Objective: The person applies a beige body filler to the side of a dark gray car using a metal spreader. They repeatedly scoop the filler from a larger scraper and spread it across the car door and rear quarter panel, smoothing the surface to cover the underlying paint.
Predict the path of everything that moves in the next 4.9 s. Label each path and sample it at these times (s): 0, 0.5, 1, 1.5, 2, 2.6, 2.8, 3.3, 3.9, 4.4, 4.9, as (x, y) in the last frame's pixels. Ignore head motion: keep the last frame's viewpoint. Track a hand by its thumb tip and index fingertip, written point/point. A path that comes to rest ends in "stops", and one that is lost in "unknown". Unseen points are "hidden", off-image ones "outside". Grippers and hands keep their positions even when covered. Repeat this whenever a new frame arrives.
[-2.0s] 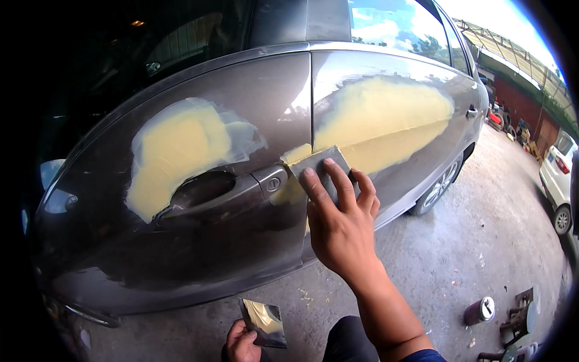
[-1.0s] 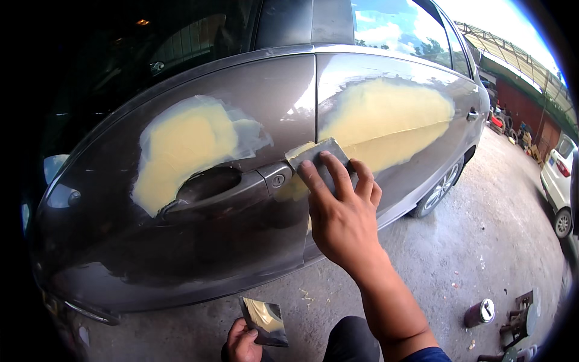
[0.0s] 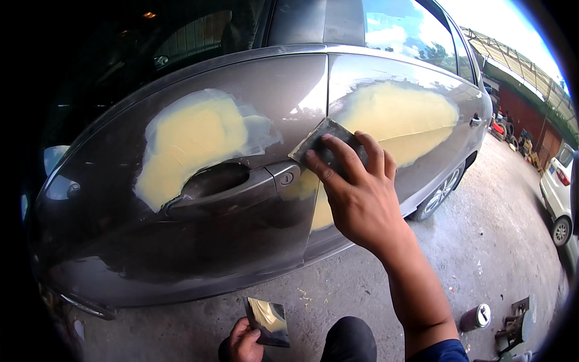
small metal spreader: (327, 150) (336, 160) (308, 303) (336, 134) (338, 179) (352, 173) (323, 136) (332, 141) (344, 172) (353, 239) (339, 182)
large metal scraper with beige filler: (268, 322) (268, 321) (251, 272) (253, 280) (250, 276) (256, 275) (260, 278) (256, 278) (257, 274) (254, 273) (254, 280)
left hand: (254, 334)/(260, 319) (254, 332)/(258, 316) (256, 300)/(252, 268) (250, 301)/(242, 271) (247, 299)/(240, 268) (254, 298)/(245, 266) (256, 301)/(250, 270) (253, 300)/(246, 269) (254, 297)/(247, 266) (250, 297)/(241, 263) (250, 303)/(242, 271)
right hand: (338, 185)/(315, 157) (338, 195)/(322, 166) (324, 330)/(305, 307) (342, 170)/(329, 132) (337, 209)/(331, 179) (360, 209)/(337, 183) (343, 170)/(309, 153) (344, 171)/(316, 158) (355, 202)/(328, 183) (359, 256)/(346, 229) (347, 187)/(335, 168)

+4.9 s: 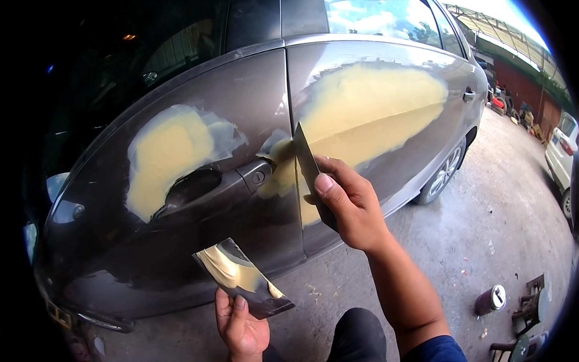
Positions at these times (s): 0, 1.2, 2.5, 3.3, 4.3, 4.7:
small metal spreader: (312, 174) (338, 261) (357, 239) (309, 212) (304, 228) (311, 214)
large metal scraper with beige filler: (242, 278) (231, 248) (227, 255) (222, 254) (211, 258) (212, 256)
dark gray car front door: (194, 186) (194, 186) (196, 211) (192, 211) stops
left hand: (239, 301)/(230, 271) (214, 276)/(209, 242) (193, 271)/(205, 240) (189, 272)/(201, 237) (180, 268)/(185, 219) (180, 269)/(187, 220)
right hand: (319, 178)/(309, 160) (341, 285)/(338, 266) (344, 266)/(354, 242) (318, 241)/(299, 221) (310, 258)/(291, 232) (316, 246)/(301, 221)

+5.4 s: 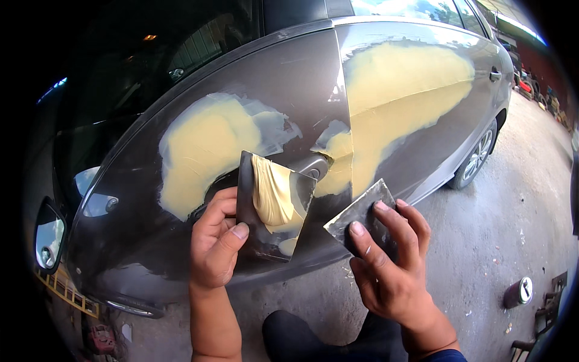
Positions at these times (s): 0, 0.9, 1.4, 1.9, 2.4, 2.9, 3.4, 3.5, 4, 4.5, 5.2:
small metal spreader: (365, 223) (365, 184) (359, 175) (359, 173) (358, 178) (361, 191) (353, 189) (353, 195) (356, 240) (322, 258) (359, 202)
large metal scraper with beige filler: (273, 205) (265, 208) (263, 212) (262, 212) (262, 212) (261, 213) (261, 212) (261, 213) (256, 209) (245, 206) (246, 207)
left hand: (243, 230)/(252, 205) (237, 232)/(248, 205) (236, 234)/(245, 209) (236, 235)/(246, 211) (236, 236)/(245, 211) (236, 237)/(243, 205) (236, 237)/(243, 207) (236, 237)/(243, 212) (234, 232)/(238, 198) (228, 222)/(229, 194) (230, 227)/(230, 195)
right hand: (364, 258)/(351, 230) (358, 216)/(357, 188) (354, 209)/(346, 177) (352, 205)/(345, 177) (352, 213)/(344, 180) (358, 224)/(349, 196) (351, 222)/(343, 191) (350, 226)/(342, 196) (349, 281)/(352, 245) (318, 289)/(319, 268) (363, 224)/(360, 197)

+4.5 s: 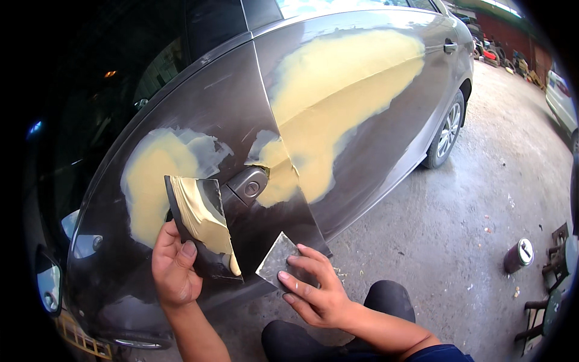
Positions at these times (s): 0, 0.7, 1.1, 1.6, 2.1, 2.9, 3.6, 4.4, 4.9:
small metal spreader: (285, 263) (313, 202) (340, 159) (336, 295) (338, 259) (327, 165) (331, 210) (315, 258) (306, 163)
large metal scraper with beige filler: (202, 225) (203, 226) (191, 226) (292, 263) (272, 267) (245, 301) (243, 287) (236, 267) (235, 283)
left hand: (188, 242)/(186, 217) (190, 247)/(188, 217) (182, 245)/(180, 217) (290, 285)/(289, 267) (272, 289)/(260, 268) (247, 321)/(235, 300) (243, 309)/(233, 289) (248, 297)/(233, 280) (240, 309)/(221, 287)
right hand: (289, 294)/(281, 274) (324, 223)/(312, 198) (340, 194)/(344, 160) (341, 289)/(320, 267) (356, 280)/(342, 261) (329, 200)/(328, 168) (332, 236)/(333, 207) (335, 275)/(322, 268) (317, 197)/(312, 169)

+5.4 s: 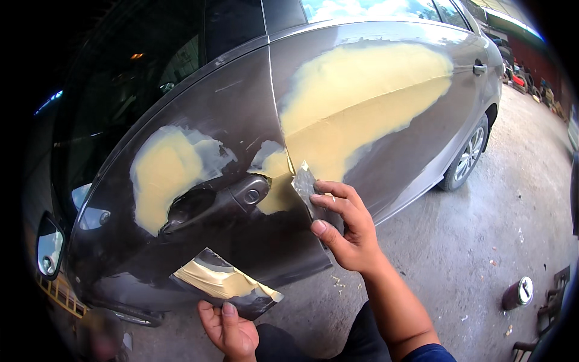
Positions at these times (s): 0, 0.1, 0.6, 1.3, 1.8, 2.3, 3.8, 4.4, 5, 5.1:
small metal spreader: (314, 196) (310, 202) (318, 219) (339, 172) (319, 169) (301, 282) (328, 238) (302, 188) (348, 330) (343, 325)
large metal scraper with beige filler: (226, 283) (227, 283) (230, 281) (238, 280) (235, 283) (240, 281) (245, 277) (237, 283) (296, 286) (306, 290)
left hand: (226, 309)/(213, 284) (227, 309)/(213, 285) (229, 306)/(219, 282) (235, 303)/(229, 281) (231, 303)/(225, 282) (235, 302)/(228, 276) (239, 298)/(233, 274) (233, 306)/(225, 281) (280, 302)/(285, 280) (289, 304)/(296, 283)
right hand: (314, 226)/(315, 200) (311, 228)/(311, 204) (312, 243)/(315, 219) (336, 210)/(327, 180) (322, 204)/(305, 175) (315, 305)/(302, 284) (328, 268)/(329, 243) (306, 221)/(306, 192) (360, 322)/(341, 310) (345, 315)/(327, 299)

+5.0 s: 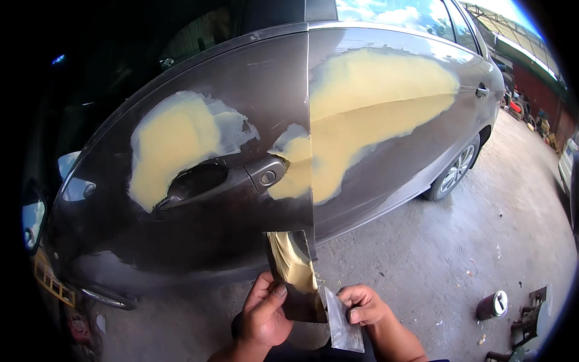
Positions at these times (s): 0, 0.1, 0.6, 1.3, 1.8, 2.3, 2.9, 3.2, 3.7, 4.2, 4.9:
small metal spreader: (343, 321) (338, 316) (333, 291) (340, 185) (331, 180) (332, 167) (335, 264) (335, 272) (343, 157) (319, 155) (313, 147)
large metal scraper with beige filler: (295, 275) (304, 281) (286, 265) (264, 277) (269, 283) (271, 284) (247, 260) (250, 261) (252, 271) (262, 278) (261, 279)
left hand: (278, 291)/(284, 269) (287, 293)/(294, 273) (279, 283)/(277, 266) (260, 299)/(256, 281) (262, 299)/(261, 285) (265, 300)/(264, 286) (249, 290)/(244, 270) (253, 293)/(243, 272) (254, 298)/(247, 280) (260, 300)/(253, 287) (257, 300)/(252, 288)
right hand: (355, 314)/(336, 302) (341, 306)/(322, 290) (342, 312)/(329, 295) (345, 217)/(326, 198) (338, 209)/(314, 192) (338, 194)/(321, 175) (348, 300)/(324, 283) (350, 302)/(327, 288) (355, 196)/(336, 178) (332, 186)/(316, 171) (329, 184)/(312, 165)

